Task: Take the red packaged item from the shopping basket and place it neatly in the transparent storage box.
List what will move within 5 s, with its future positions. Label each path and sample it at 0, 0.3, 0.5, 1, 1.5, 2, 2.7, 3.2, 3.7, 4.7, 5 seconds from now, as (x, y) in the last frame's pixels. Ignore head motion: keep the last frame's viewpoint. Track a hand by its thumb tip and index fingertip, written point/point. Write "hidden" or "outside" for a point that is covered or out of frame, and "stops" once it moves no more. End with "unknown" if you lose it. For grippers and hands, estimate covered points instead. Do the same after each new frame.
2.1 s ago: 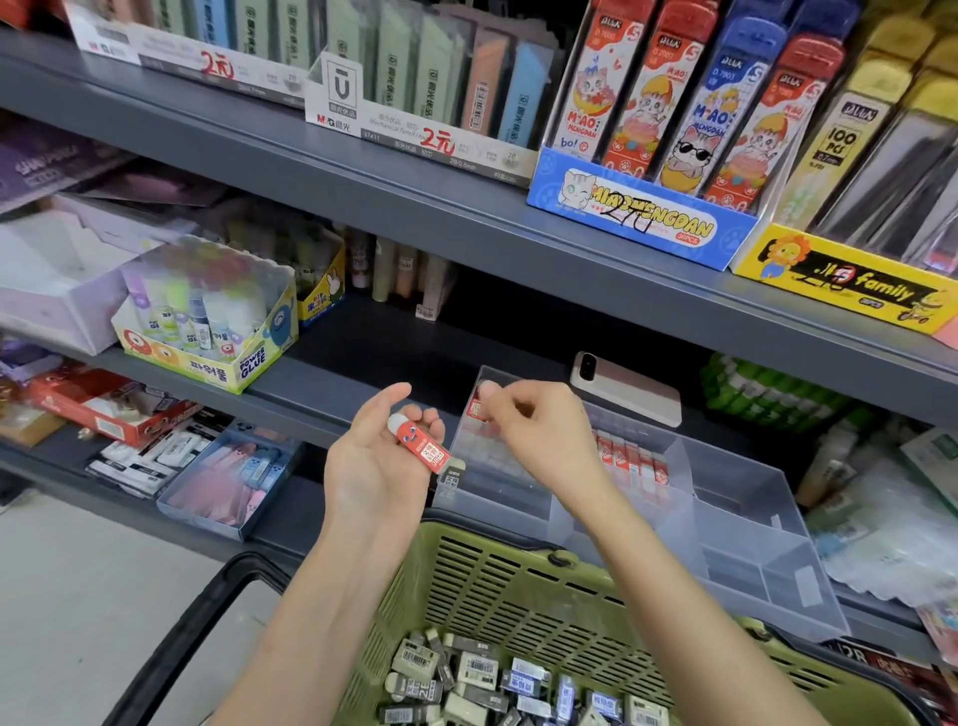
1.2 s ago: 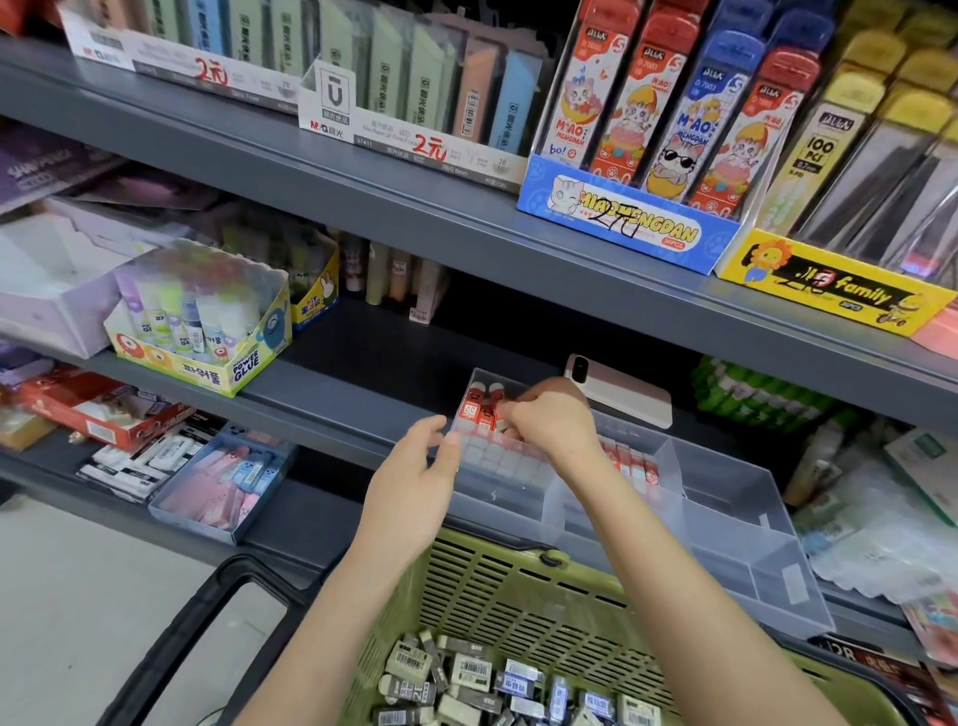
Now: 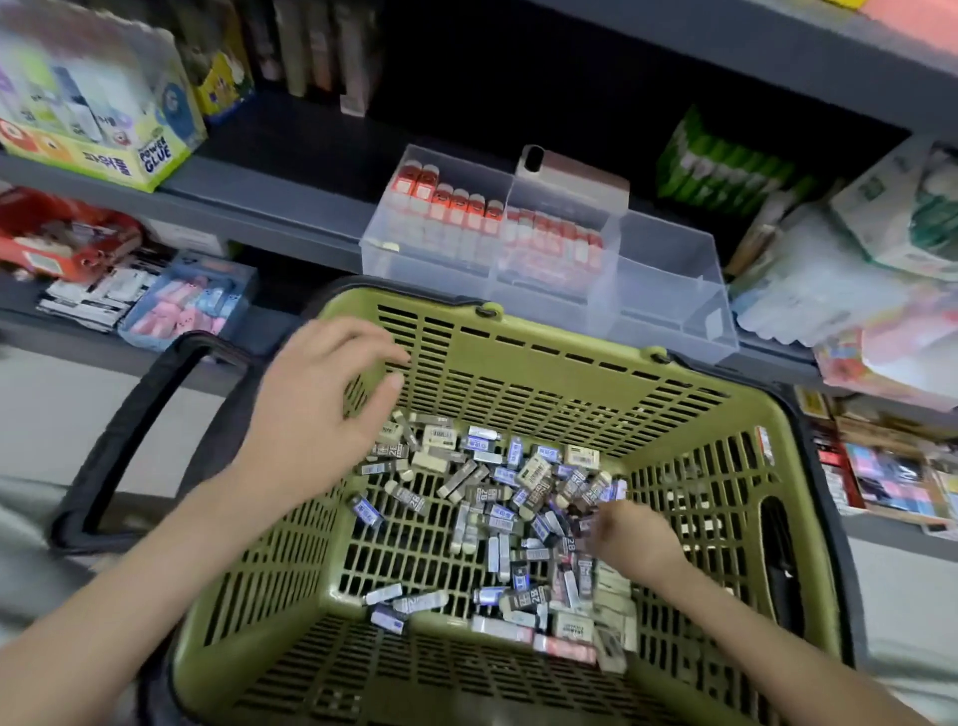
red and white eraser: (564, 648) (564, 648) (564, 648) (564, 648) (564, 648) (564, 648) (564, 648) (564, 648) (564, 648) (565, 598) (555, 572)
red and white eraser: hidden hidden hidden hidden hidden (535, 571) (535, 571) (528, 560) (499, 574) hidden hidden
red and white eraser: hidden hidden hidden hidden hidden hidden (550, 577) (542, 561) (514, 577) hidden hidden
red and white eraser: hidden hidden hidden hidden hidden hidden (563, 573) (553, 559) (525, 578) hidden hidden
left hand: (398, 372)/(402, 360) (532, 560)/(542, 533) (533, 632)/(558, 577) (469, 558)/(495, 527) (557, 582)/(574, 563) (474, 517)/(486, 481) (506, 454)/(505, 430) (507, 455)/(510, 439) (555, 540)/(562, 540) (501, 638)/(496, 608) (491, 613)/(481, 600)
right hand: (578, 532)/(595, 544) (563, 558)/(587, 564) (575, 547)/(563, 511) (559, 558)/(539, 525) (581, 544)/(595, 543) (539, 577)/(582, 574) (559, 570)/(564, 543) (515, 570)/(558, 559) (522, 547)/(519, 540) (541, 571)/(534, 572) (552, 538)/(545, 541)

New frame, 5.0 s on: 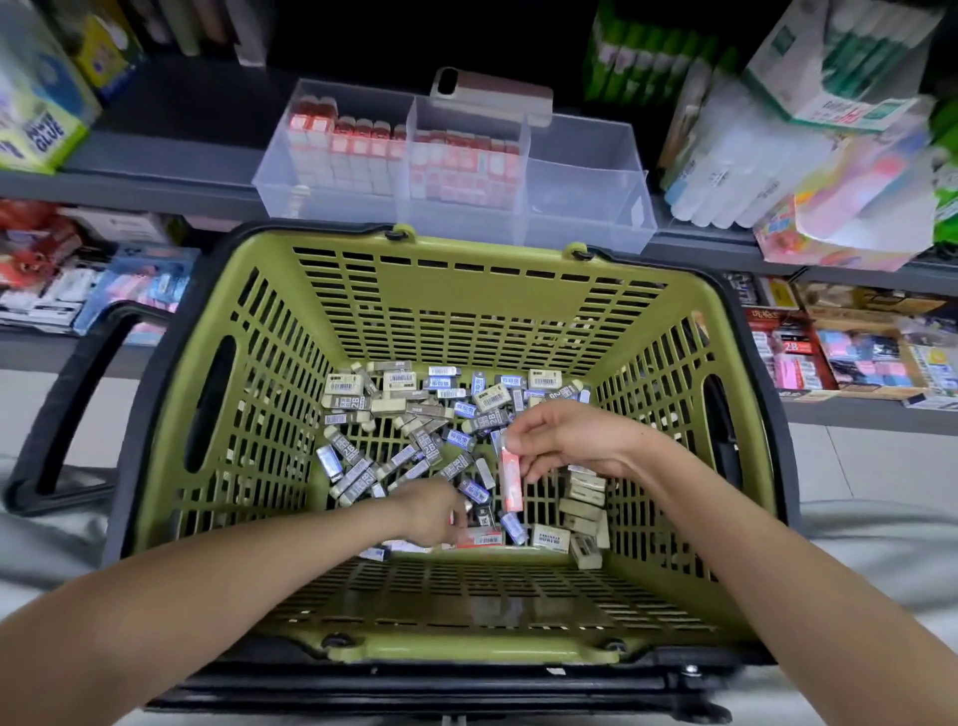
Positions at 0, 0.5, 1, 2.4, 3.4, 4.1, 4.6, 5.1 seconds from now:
red and white eraser: (510, 479) (504, 197) (430, 135) (420, 136) stops
red and white eraser: (479, 536) (430, 273) (331, 35) (439, 134) hidden (438, 137) stops
red and white eraser: hidden (357, 283) (282, 98) (321, 153) (395, 98) (462, 145) (455, 138) (455, 138)
red and white eraser: hidden hidden (310, 135) (310, 164) (360, 202) (339, 157) (331, 142) (484, 112)
red and white eraser: hidden hidden (301, 176) (308, 192) (351, 228) (324, 197) (316, 198) (325, 203)
left hand: (470, 534)/(463, 525) (429, 282)/(437, 286) (325, 53)/(343, 55) (299, 73)/(331, 70) (365, 108)/(401, 102) (314, 89)/(339, 75) (302, 74)/(333, 71) (276, 61)/(329, 87)
right hand: (505, 449)/(499, 453) (526, 161)/(512, 186) (423, 94)/(438, 129) (442, 142)/(431, 133) (403, 79)/(393, 82) (467, 122)/(464, 124) (344, 177)/(346, 167) (492, 91)/(495, 101)

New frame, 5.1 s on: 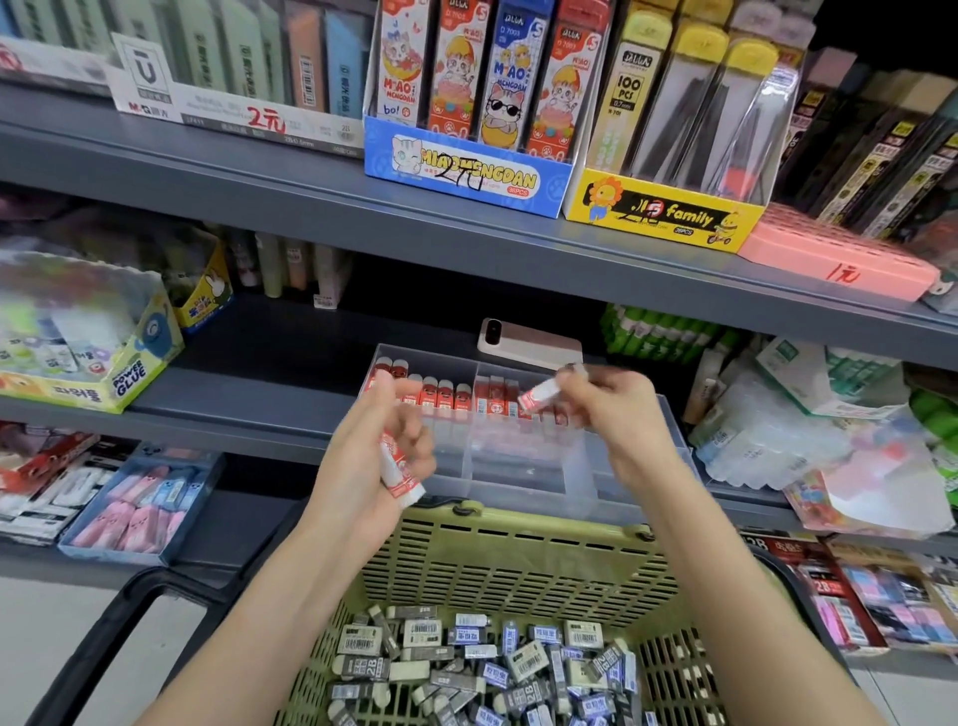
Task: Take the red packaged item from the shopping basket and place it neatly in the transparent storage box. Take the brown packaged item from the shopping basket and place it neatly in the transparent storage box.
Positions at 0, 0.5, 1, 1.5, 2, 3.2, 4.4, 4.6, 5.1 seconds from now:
red and white eraser: (548, 391) (528, 401) stops
red and white eraser: (397, 472) (414, 430) (435, 417) (549, 404) stops
left hand: (390, 373)/(427, 386) (411, 406)/(415, 369) (426, 401)/(447, 390) (445, 420)/(430, 396) (438, 428)/(419, 408) (475, 684)/(462, 670) (446, 608)/(424, 603) (451, 599)/(438, 601) (454, 613)/(435, 609)
right hand: (556, 377)/(557, 382) (514, 381)/(537, 371) (449, 444)/(456, 428) (547, 369)/(561, 365) (547, 385)/(552, 397) (525, 692)/(530, 681) (462, 725)/(458, 667) (473, 653)/(477, 648) (447, 711)/(453, 690)

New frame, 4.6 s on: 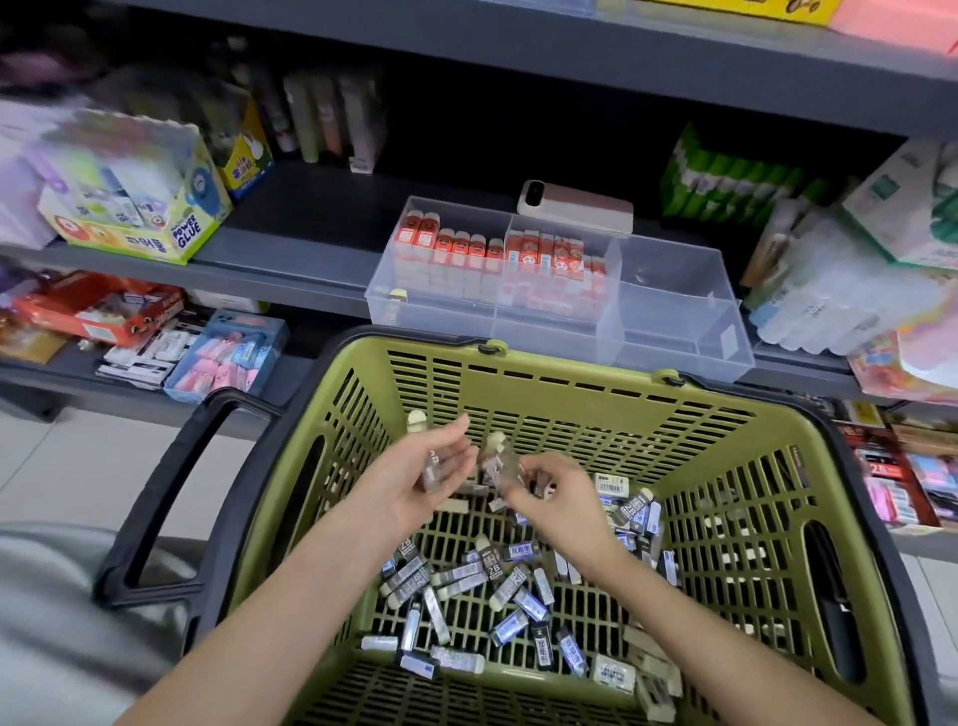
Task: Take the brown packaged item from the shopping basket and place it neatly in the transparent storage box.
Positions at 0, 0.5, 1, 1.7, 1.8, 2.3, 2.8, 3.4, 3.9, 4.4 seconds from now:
brown 2B eraser: hidden hidden hidden (469, 573) (470, 526) (519, 435) (477, 352) (450, 256) (443, 300) (439, 315)
brown 2B eraser: hidden hidden (499, 487) (479, 437) (472, 431) (484, 418) (450, 365) (380, 226) (398, 234) (397, 236)
brown 2B eraser: hidden hidden hidden (450, 469) (450, 467) (455, 471) (420, 401) (361, 269) (374, 277) (371, 279)
left hand: (476, 427)/(467, 434) (479, 441)/(462, 437) (515, 484)/(504, 489) (508, 446)/(498, 432) (505, 439)/(485, 421) (520, 437)/(501, 409) (468, 343)/(476, 337) (375, 209)/(362, 215) (394, 214)/(389, 224) (386, 215)/(383, 221)
right hand: (499, 479)/(503, 477) (477, 524)/(483, 512) (501, 463)/(493, 466) (459, 584)/(469, 569) (466, 545)/(482, 560) (489, 449)/(499, 450) (471, 335)/(457, 363) (451, 246)/(453, 243) (441, 293)/(449, 282) (450, 323)/(450, 313)

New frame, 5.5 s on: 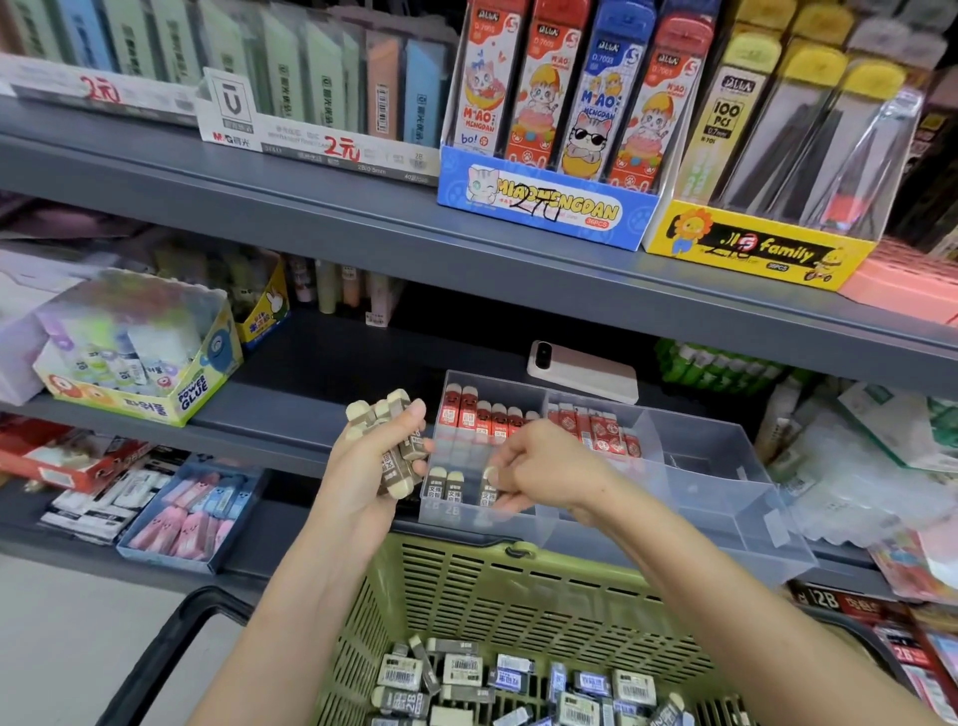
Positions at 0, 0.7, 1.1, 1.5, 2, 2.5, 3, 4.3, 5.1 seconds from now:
brown 2B eraser: (409, 430) (410, 425) (433, 451) (439, 440) (504, 491) (490, 493) stops
brown 2B eraser: hidden hidden hidden hidden (421, 444) (420, 442) (430, 423) (526, 505) (526, 505)
brown 2B eraser: hidden hidden hidden hidden hidden hidden (416, 449) (403, 422) (427, 429)
brown 2B eraser: (394, 470) (397, 470) (409, 482) (414, 481) (406, 469) (405, 471) (401, 472) (396, 438) (420, 451)
brown 2B eraser: hidden hidden hidden hidden hidden hidden (384, 410) (380, 453) (396, 441)
brown 2B eraser: hidden hidden hidden hidden hidden hidden (372, 428) (355, 414) (383, 400)
left hand: (427, 411)/(412, 404) (408, 387)/(417, 403) (438, 398)/(462, 408) (440, 398)/(443, 405) (419, 390)/(422, 406) (419, 389)/(421, 401) (415, 384)/(448, 406) (391, 398)/(411, 389) (423, 398)/(426, 385)
right hand: (494, 475)/(490, 479) (475, 411)/(463, 416) (431, 421)/(425, 401) (435, 430)/(435, 401) (499, 481)/(503, 471) (508, 481)/(488, 471) (457, 399)/(441, 381) (498, 432)/(486, 434) (427, 411)/(438, 444)

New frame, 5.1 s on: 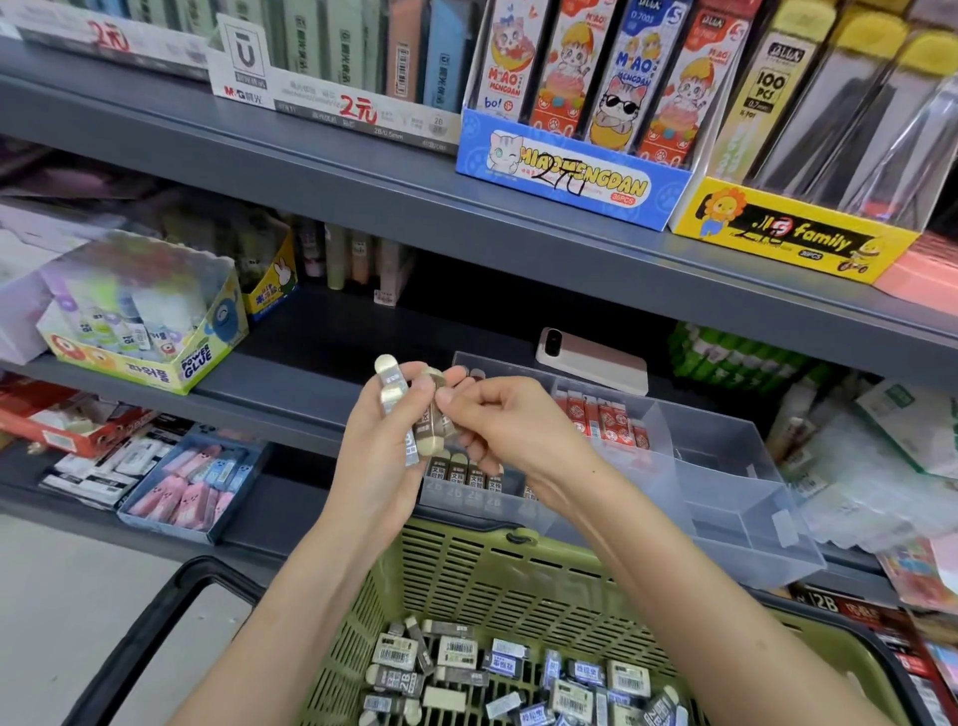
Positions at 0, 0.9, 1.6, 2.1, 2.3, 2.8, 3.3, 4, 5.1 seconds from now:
brown 2B eraser: (434, 407) (514, 468) (513, 481) (513, 482) (513, 482) hidden hidden hidden hidden
brown 2B eraser: (425, 430) (427, 433) (423, 439) (454, 418) (502, 378) (460, 456) (441, 462) hidden hidden
brown 2B eraser: (401, 419) (393, 409) (390, 408) (387, 379) (350, 376) (350, 376) (387, 392) (443, 402) hidden
brown 2B eraser: (389, 376) (385, 378) (382, 378) (389, 409) (358, 403) (377, 422) (368, 391) hidden (440, 421)
left hand: (430, 376)/(434, 363) (425, 381)/(412, 360) (425, 379)/(411, 389) (410, 368)/(429, 381) (373, 352)/(385, 375) (367, 359)/(378, 382) (378, 347)/(398, 370) (436, 372)/(452, 402) (437, 382)/(451, 395)
right hand: (434, 389)/(444, 424) (511, 450)/(514, 436) (501, 449)/(510, 442) (446, 394)/(452, 392) (492, 351)/(487, 348) (449, 447)/(439, 421) (446, 454)/(441, 455) (454, 389)/(437, 381) (420, 430)/(430, 423)

